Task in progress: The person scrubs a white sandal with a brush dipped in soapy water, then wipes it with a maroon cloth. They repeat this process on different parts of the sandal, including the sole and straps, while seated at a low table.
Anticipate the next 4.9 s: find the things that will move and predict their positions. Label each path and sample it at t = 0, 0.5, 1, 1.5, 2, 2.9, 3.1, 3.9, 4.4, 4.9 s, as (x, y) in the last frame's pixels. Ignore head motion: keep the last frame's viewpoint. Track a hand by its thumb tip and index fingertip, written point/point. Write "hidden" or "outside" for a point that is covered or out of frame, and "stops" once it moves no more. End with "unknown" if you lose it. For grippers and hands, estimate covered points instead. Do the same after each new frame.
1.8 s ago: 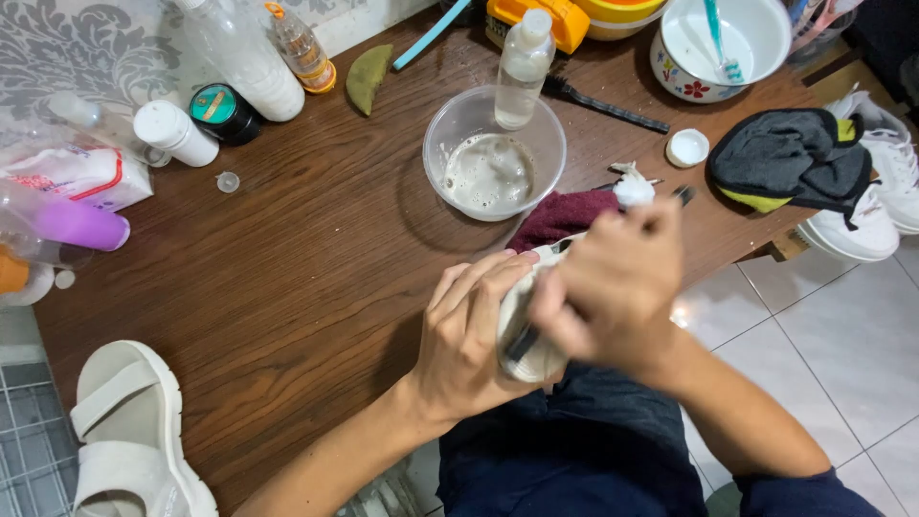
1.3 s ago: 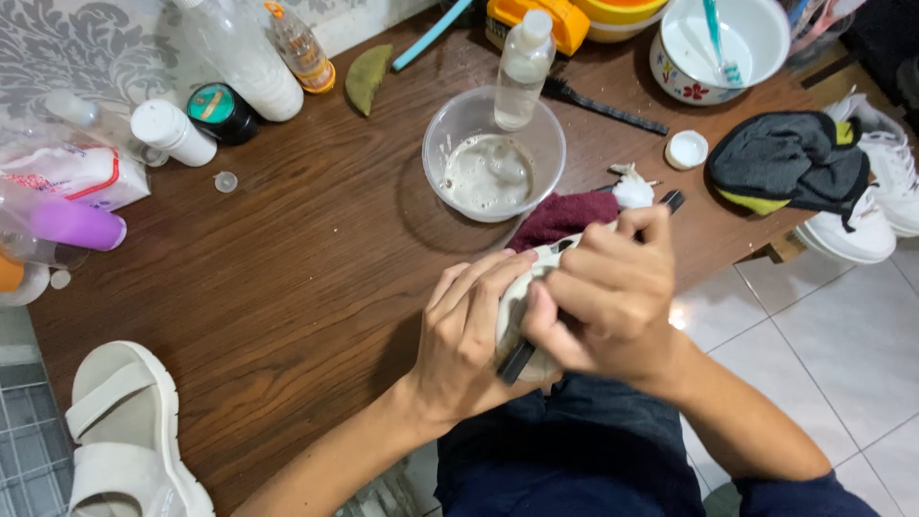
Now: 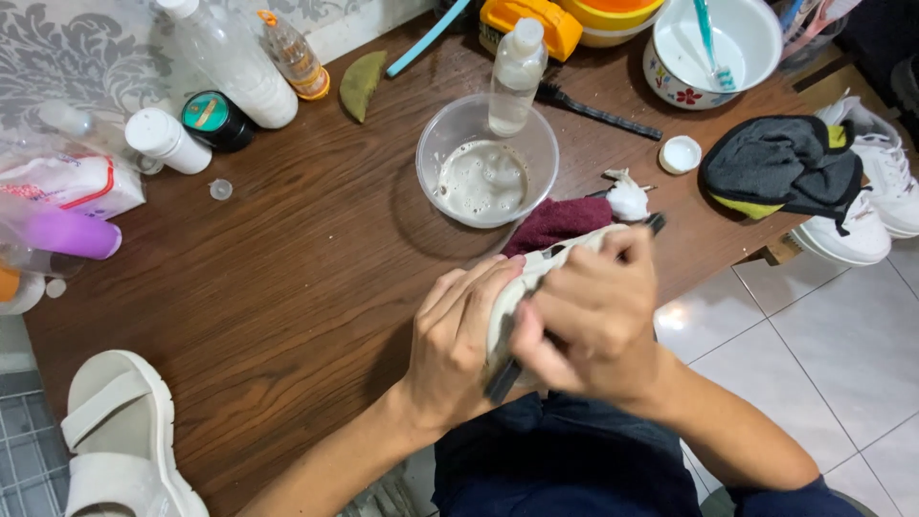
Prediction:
black scrubbing brush: (576, 307) (594, 300) (598, 273) (602, 260) (612, 235) (584, 286) (605, 225) (590, 234) (593, 223) (600, 231)
left hand: (552, 360)/(517, 267) (554, 360)/(522, 270) (564, 375)/(519, 266) (567, 369)/(518, 264) (567, 369)/(515, 262) (555, 371)/(515, 261) (564, 352)/(512, 255) (553, 333)/(507, 247) (554, 340)/(505, 247) (551, 340)/(506, 251)
right hand: (527, 293)/(559, 335) (541, 286)/(563, 337) (571, 257)/(589, 302) (572, 241)/(596, 293) (579, 213)/(605, 262) (557, 280)/(567, 324) (565, 206)/(592, 255) (555, 218)/(573, 272) (560, 196)/(591, 246) (565, 213)/(586, 263)

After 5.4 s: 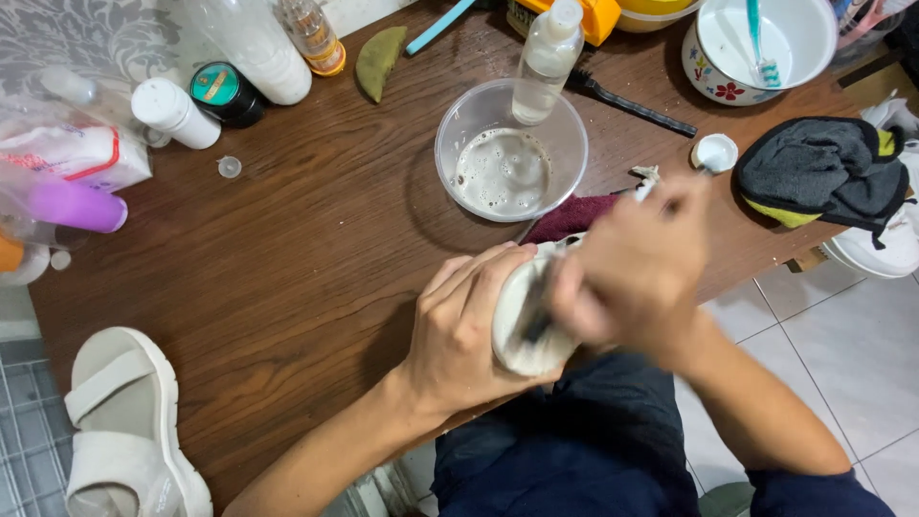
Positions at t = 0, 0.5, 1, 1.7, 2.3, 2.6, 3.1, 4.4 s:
black scrubbing brush: (615, 254) (606, 266) (580, 292) (611, 223) (586, 306) (579, 323) (637, 268) (593, 306)
left hand: (572, 349)/(528, 251) (563, 338)/(526, 248) (528, 325)/(524, 249) (568, 348)/(526, 248) (529, 325)/(529, 251) (535, 331)/(526, 253) (568, 382)/(529, 251) (559, 336)/(532, 255)
right hand: (576, 246)/(599, 286) (557, 262)/(588, 296) (529, 297)/(564, 328) (571, 218)/(591, 259) (531, 323)/(565, 344) (520, 347)/(563, 359) (577, 286)/(622, 303) (541, 336)/(584, 345)

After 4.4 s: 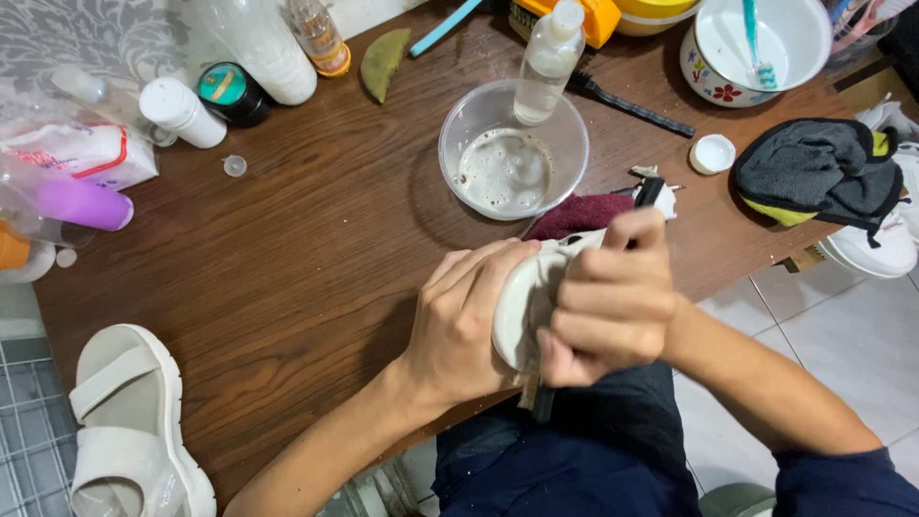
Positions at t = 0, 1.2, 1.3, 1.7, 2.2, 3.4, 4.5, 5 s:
black scrubbing brush: (595, 299) (645, 205) (586, 304) (633, 223) (602, 287) (635, 227) (628, 281) (641, 241)
left hand: (561, 329)/(535, 249) (585, 365)/(541, 252) (555, 332)/(543, 253) (585, 380)/(544, 257) (571, 372)/(547, 265) (598, 358)/(545, 254) (583, 358)/(543, 258) (592, 381)/(543, 254)
right hand: (544, 327)/(586, 337) (600, 212)/(639, 240) (547, 335)/(577, 340) (601, 232)/(626, 266) (571, 303)/(599, 333) (598, 223)/(621, 259) (592, 268)/(608, 310) (612, 239)/(617, 273)

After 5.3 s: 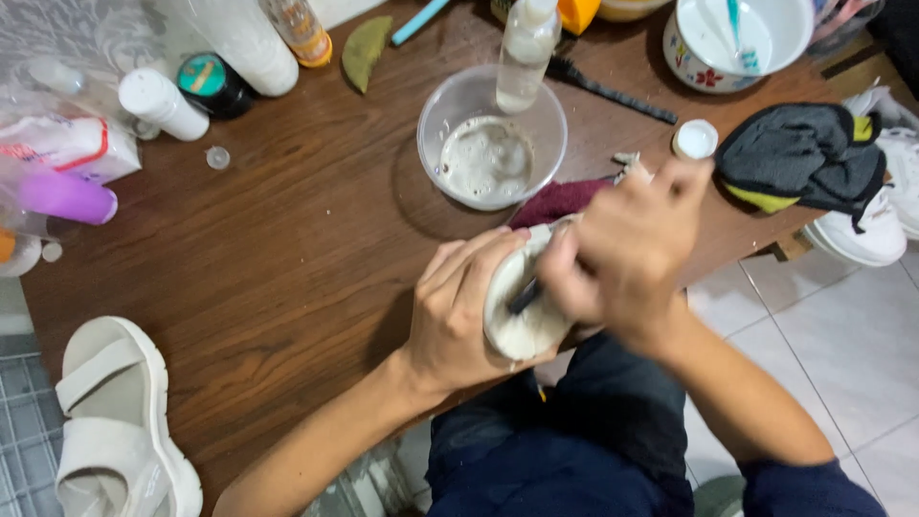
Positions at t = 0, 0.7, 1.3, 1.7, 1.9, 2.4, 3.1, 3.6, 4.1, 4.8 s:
white sandal: (551, 281) (569, 273) (567, 280) (565, 277) (569, 267) (555, 273) (561, 276) (581, 266) (571, 264) (566, 261)
black scrubbing brush: (609, 233) (546, 240) (551, 171) (559, 179) (537, 233) (590, 183) (606, 241) (583, 242) (564, 234) (573, 214)
left hand: (568, 340)/(520, 238) (538, 325)/(509, 235) (530, 318)/(503, 233) (539, 318)/(504, 236) (534, 317)/(506, 240) (534, 310)/(506, 228) (538, 330)/(505, 239) (549, 321)/(513, 233) (536, 320)/(503, 229) (525, 315)/(493, 230)
right hand: (582, 232)/(593, 263) (500, 289)/(536, 279) (495, 221)/(542, 216) (512, 216)/(548, 228) (498, 254)/(533, 264) (540, 191)/(572, 212) (547, 227)/(578, 253) (534, 236)/(558, 262) (514, 235)/(543, 261) (521, 211)/(548, 239)

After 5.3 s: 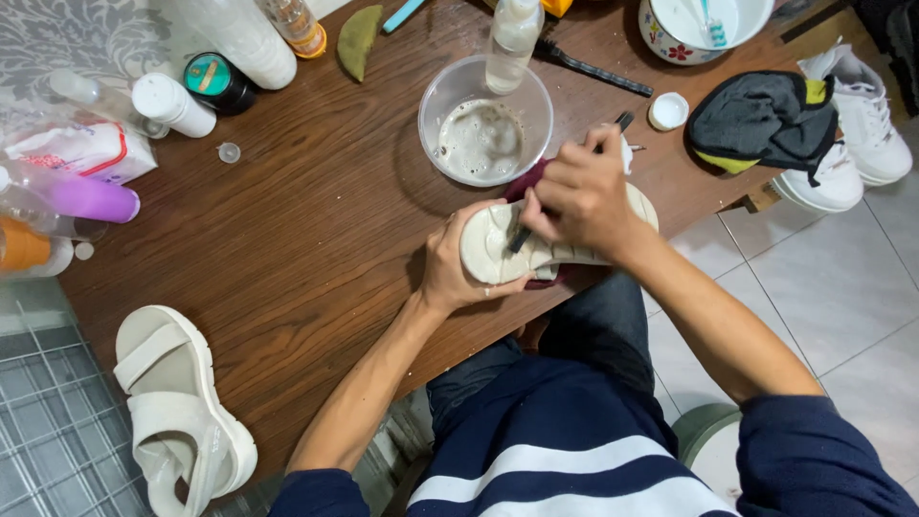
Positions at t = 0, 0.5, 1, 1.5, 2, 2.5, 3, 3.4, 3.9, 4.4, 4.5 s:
black scrubbing brush: (570, 182) (571, 186) (565, 192) (558, 194) (559, 204) (577, 210) (588, 188) (604, 167) (604, 191) (598, 191) (603, 176)
right hand: (527, 190)/(555, 207) (532, 195)/(555, 212) (525, 209)/(553, 222) (519, 210)/(546, 222) (515, 224)/(549, 234) (538, 220)/(561, 235) (548, 203)/(575, 218) (561, 185)/(589, 199) (564, 207)/(592, 222) (559, 202)/(582, 218) (564, 185)/(586, 202)

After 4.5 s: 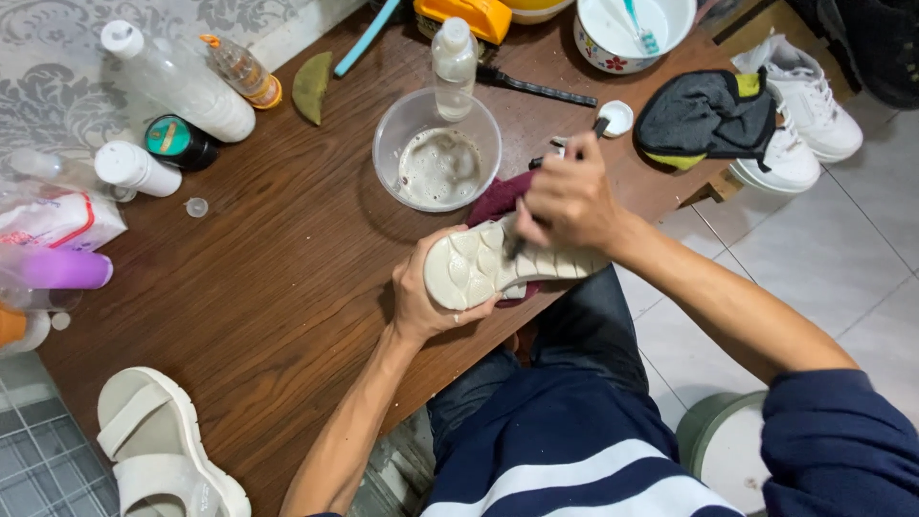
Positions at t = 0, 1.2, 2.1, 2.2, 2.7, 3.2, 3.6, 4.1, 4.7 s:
white sandal: (514, 257) (515, 255) (418, 348) (425, 344) (499, 315) (504, 302) (509, 303) (523, 301) (527, 284)
black scrubbing brush: (557, 188) (474, 133) (468, 151) stops
maroon cloth: (503, 200) (503, 200) (517, 232) (542, 235) (549, 286) (518, 272) (524, 266) (529, 271) (540, 264)
left hand: (494, 301)/(459, 234) (498, 304)/(457, 231) (490, 406)/(409, 348) (484, 403)/(401, 350) (521, 357)/(451, 319) (522, 346)/(457, 305) (538, 329)/(477, 290) (518, 329)/(493, 291) (507, 309)/(490, 277)
right hand: (520, 202)/(544, 215) (444, 128)/(470, 140) (516, 238)/(528, 198) (555, 222)/(562, 200) (510, 347)/(505, 329) (526, 291)/(515, 273) (529, 288)/(518, 276) (529, 301)/(518, 292) (521, 306)/(514, 304)

